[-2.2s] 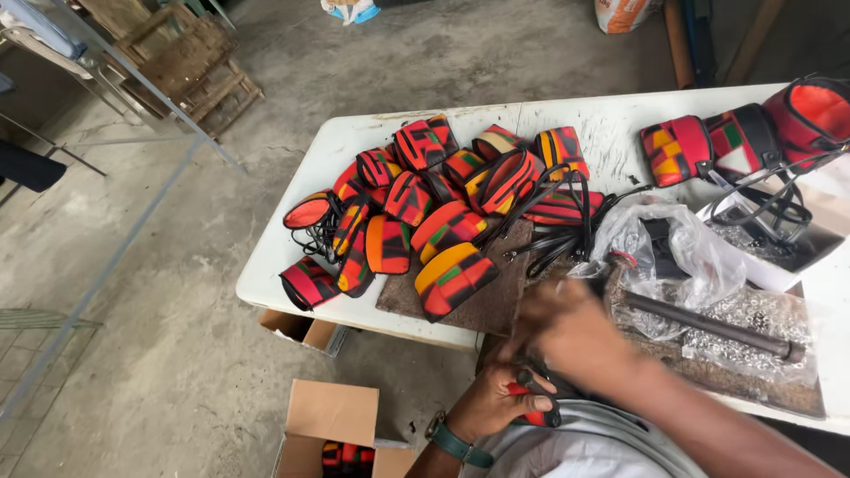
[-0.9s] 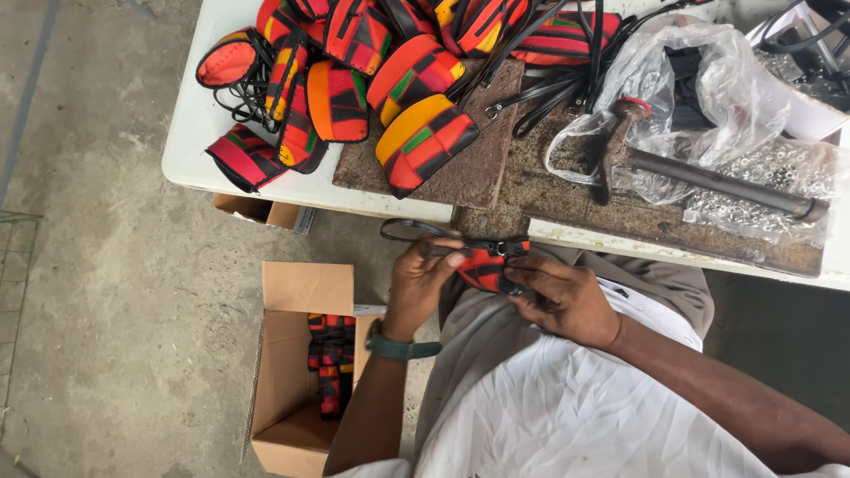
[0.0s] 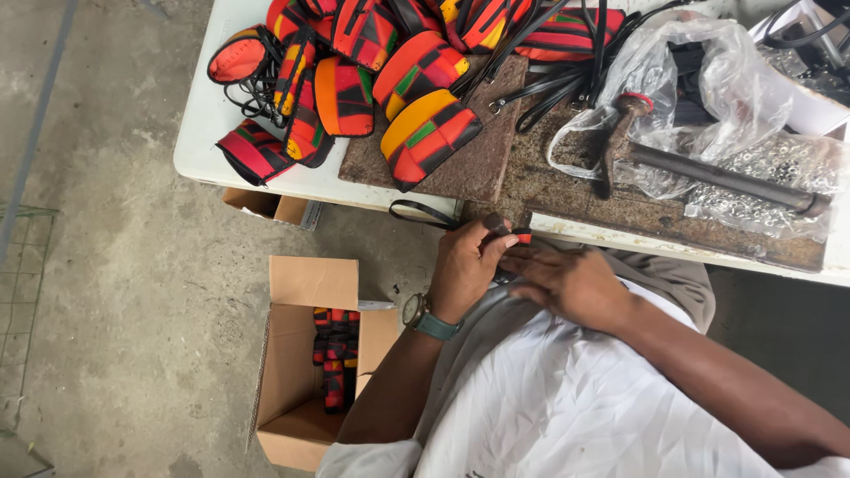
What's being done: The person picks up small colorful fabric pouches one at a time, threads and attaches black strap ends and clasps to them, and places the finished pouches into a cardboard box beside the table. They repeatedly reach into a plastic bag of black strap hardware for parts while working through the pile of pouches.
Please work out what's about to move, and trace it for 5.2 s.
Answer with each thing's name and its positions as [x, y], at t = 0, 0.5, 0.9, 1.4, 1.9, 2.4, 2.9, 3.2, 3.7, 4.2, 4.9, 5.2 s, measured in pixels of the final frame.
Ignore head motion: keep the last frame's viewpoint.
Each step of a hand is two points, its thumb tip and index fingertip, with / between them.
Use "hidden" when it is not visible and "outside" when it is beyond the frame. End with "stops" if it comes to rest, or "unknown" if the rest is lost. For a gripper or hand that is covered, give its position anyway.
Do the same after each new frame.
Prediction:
red patchwork pouch with wrist strap: [511, 252] [513, 259] [515, 256] [515, 259] [518, 260] [526, 248] [532, 248] [731, 176] [690, 105] [672, 139] [716, 177] [658, 162]
claw hammer: [701, 173] [717, 175] [788, 80] outside [681, 199] [694, 197] stops
metal rivet punch: [495, 226] [505, 242] [509, 239] [511, 240] [502, 239] [482, 225] [528, 165] [575, 106] hidden hidden hidden [638, 102]
left hand: [513, 238]/[506, 228] [517, 250]/[514, 240] [519, 252]/[509, 245] [518, 252]/[511, 246] [517, 240]/[516, 232] [506, 227]/[500, 220] [543, 180]/[529, 183] [587, 115]/[555, 120] [680, 113]/[661, 56] [627, 117]/[636, 81] [663, 257]/[709, 240] [629, 181]/[624, 131]
right hand: [523, 290]/[519, 266] [658, 166]/[673, 150] [727, 111]/[785, 88] outside [667, 210]/[653, 165] [568, 297]/[559, 280] [579, 288]/[572, 280] [811, 222]/[832, 181] [772, 165]/[817, 103] outside/[777, 88] outside outside

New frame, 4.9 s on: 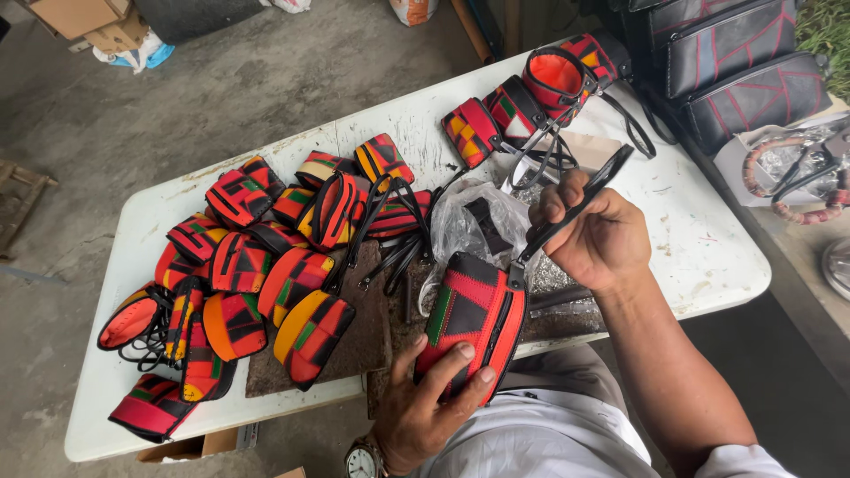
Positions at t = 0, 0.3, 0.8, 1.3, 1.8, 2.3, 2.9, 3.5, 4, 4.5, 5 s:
red patchwork pouch with wrist strap: [471, 325] [445, 318] [487, 247] [502, 70] [496, 76] [499, 99] stops
left hand: [475, 393]/[488, 373] [424, 346]/[403, 314] [444, 238]/[441, 214] [465, 141]/[430, 105] [480, 119]/[451, 79] [396, 138]/[385, 119] [286, 360]/[267, 345] [444, 237]/[404, 184] [451, 187]/[441, 166] [451, 198]/[431, 180] [414, 245]/[403, 221]
right hand: [592, 199]/[580, 207] [603, 203]/[598, 203] [563, 285]/[555, 236] [528, 109]/[549, 92] [506, 102]/[520, 79] [539, 157]/[539, 125] [472, 291]/[460, 253] [461, 208]/[450, 172] [498, 252]/[490, 201] [505, 225]/[492, 210] [511, 239]/[501, 209]

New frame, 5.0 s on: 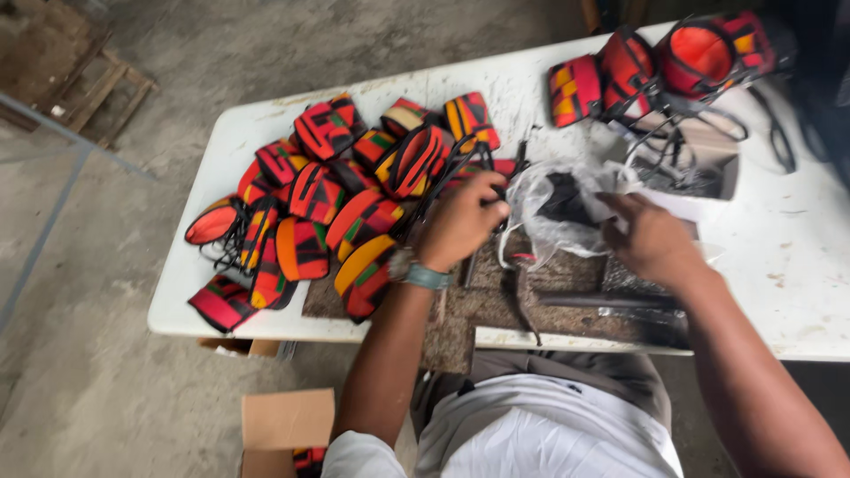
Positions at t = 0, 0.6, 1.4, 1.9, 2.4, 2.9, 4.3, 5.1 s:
patchwork pouch with yellow band: [368, 276] [393, 268] [514, 289] [544, 270] [549, 271] [557, 261] [547, 264] [560, 275]
left hand: [500, 212]/[495, 184] [384, 308]/[342, 259] [550, 294]/[522, 255] [565, 251]/[555, 233] [570, 255]/[559, 238] [579, 243]/[568, 229] [572, 264]/[557, 224] [576, 260]/[566, 237]
right hand: [605, 227]/[602, 193] [586, 309]/[579, 288] [551, 283]/[556, 280] [657, 268]/[653, 260] [654, 270]/[656, 267] [653, 269]/[662, 265] [588, 274]/[608, 263] [652, 276]/[661, 270]

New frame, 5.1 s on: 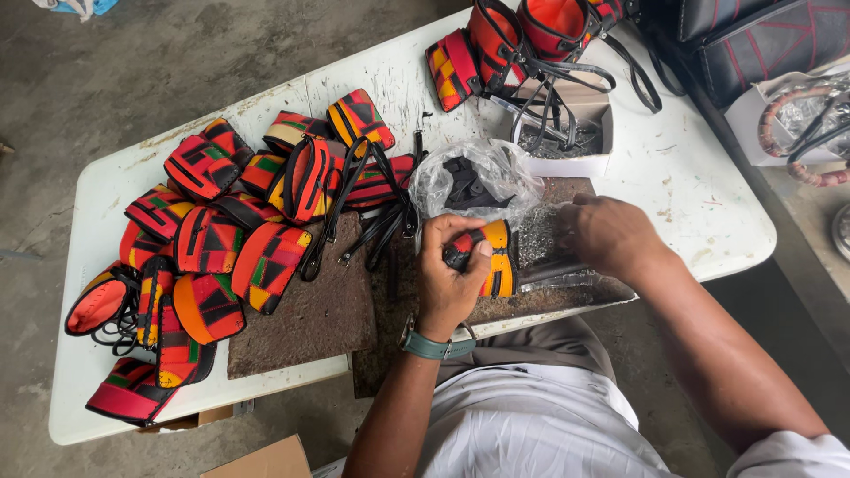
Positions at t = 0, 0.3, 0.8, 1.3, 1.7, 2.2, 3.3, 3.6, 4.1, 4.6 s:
patchwork pouch with yellow band: [482, 258] [470, 261] [467, 260] [462, 263] [464, 263] [472, 253] [270, 331] stops
black wrist strap with metal ring: hidden hidden hidden hidden hidden hidden [360, 237] [368, 235] [372, 240] [385, 228]
left hand: [483, 246]/[469, 225] [472, 251]/[451, 227] [472, 244]/[452, 226] [469, 249]/[444, 227] [472, 251]/[451, 227] [492, 279]/[454, 238] [331, 359]/[287, 335] [338, 249]/[330, 245] [356, 244]/[344, 244] [425, 247]/[418, 248]
right hand: [562, 239]/[569, 230] [569, 230]/[570, 224] [550, 225]/[548, 217] [499, 241]/[511, 223] [501, 239]/[518, 220] [514, 266]/[539, 244] [541, 256]/[542, 247] [560, 251]/[563, 241] [556, 249]/[560, 244] [449, 259]/[449, 247]

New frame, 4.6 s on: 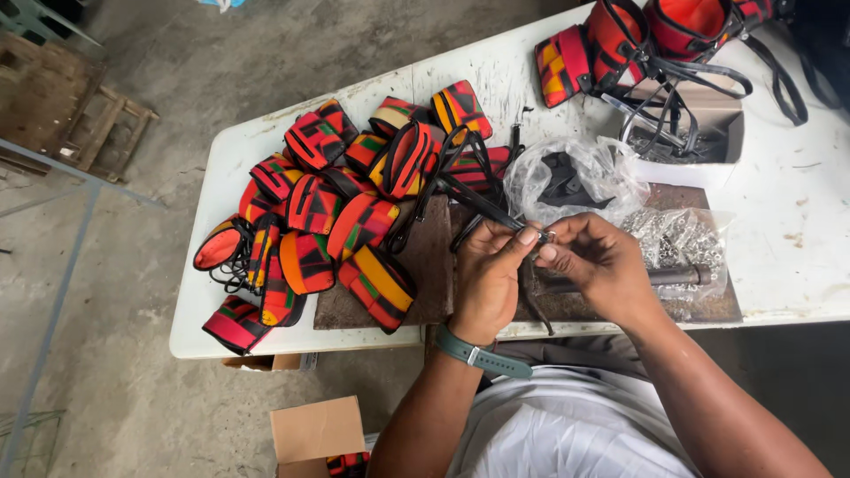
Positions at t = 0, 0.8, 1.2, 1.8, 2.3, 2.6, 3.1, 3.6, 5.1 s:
black wrist strap with metal ring: [489, 210] [556, 285] [529, 272] [521, 275] [557, 256] [525, 254] [535, 264] [537, 284] [529, 312]
small black leather tab: hidden hidden hidden [616, 162] [554, 208] [590, 215] [561, 228] [565, 242] [559, 275]
left hand: [526, 232]/[519, 233] [561, 287]/[557, 271] [526, 270]/[524, 267] [527, 247]/[531, 245] [564, 223]/[565, 216] [525, 220]/[523, 215] [545, 231]/[539, 220] [542, 240]/[548, 227] [548, 288]/[550, 266]
right hand: [547, 248]/[547, 237] [591, 277]/[584, 264] [541, 199]/[541, 166] [599, 167]/[601, 153] [581, 200]/[595, 182] [596, 204]/[596, 177] [566, 248]/[574, 232] [578, 254]/[584, 245] [577, 287]/[575, 277]

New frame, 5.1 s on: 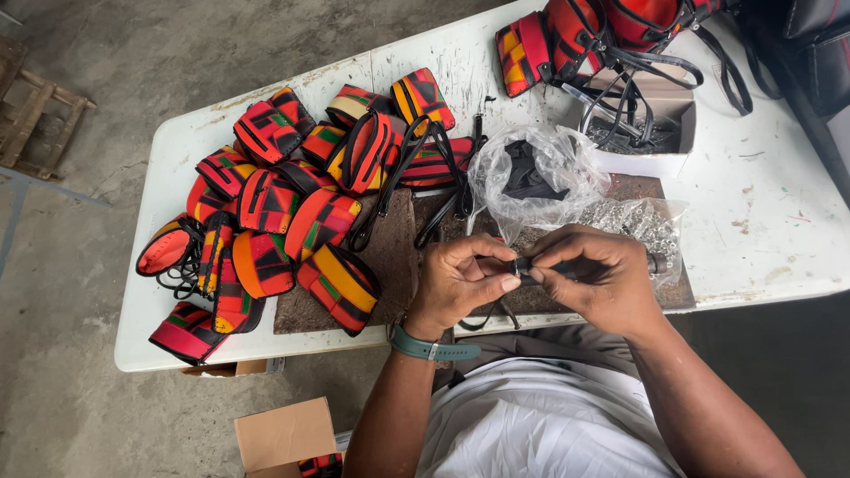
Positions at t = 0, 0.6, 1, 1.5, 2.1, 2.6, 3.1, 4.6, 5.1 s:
patchwork pouch with yellow band: [339, 288] [339, 288] [339, 288] [339, 288] [319, 279] [430, 231] [498, 227] [504, 229] [497, 222]
black wrist strap with metal ring: [494, 305] [501, 308] [502, 311] [500, 310] [526, 334] [556, 329] [559, 316] [508, 301] [497, 304]
small black leather tab: [523, 267] [521, 268] [515, 271] [521, 268] [533, 232] [531, 251] [533, 259] [501, 258] [486, 257]
left hand: [512, 281]/[514, 257] [514, 279]/[512, 254] [518, 286]/[520, 260] [508, 284]/[512, 260] [401, 297]/[379, 295] [396, 239]/[398, 247] [496, 258]/[499, 256] [491, 244]/[498, 244] [481, 242]/[486, 236]
right hand: [541, 278]/[539, 268] [540, 283]/[540, 265] [538, 287]/[538, 276] [543, 279]/[549, 260] [533, 238]/[539, 228] [541, 260]/[536, 250] [543, 264]/[561, 241] [631, 243]/[626, 237] [667, 97]/[665, 95]

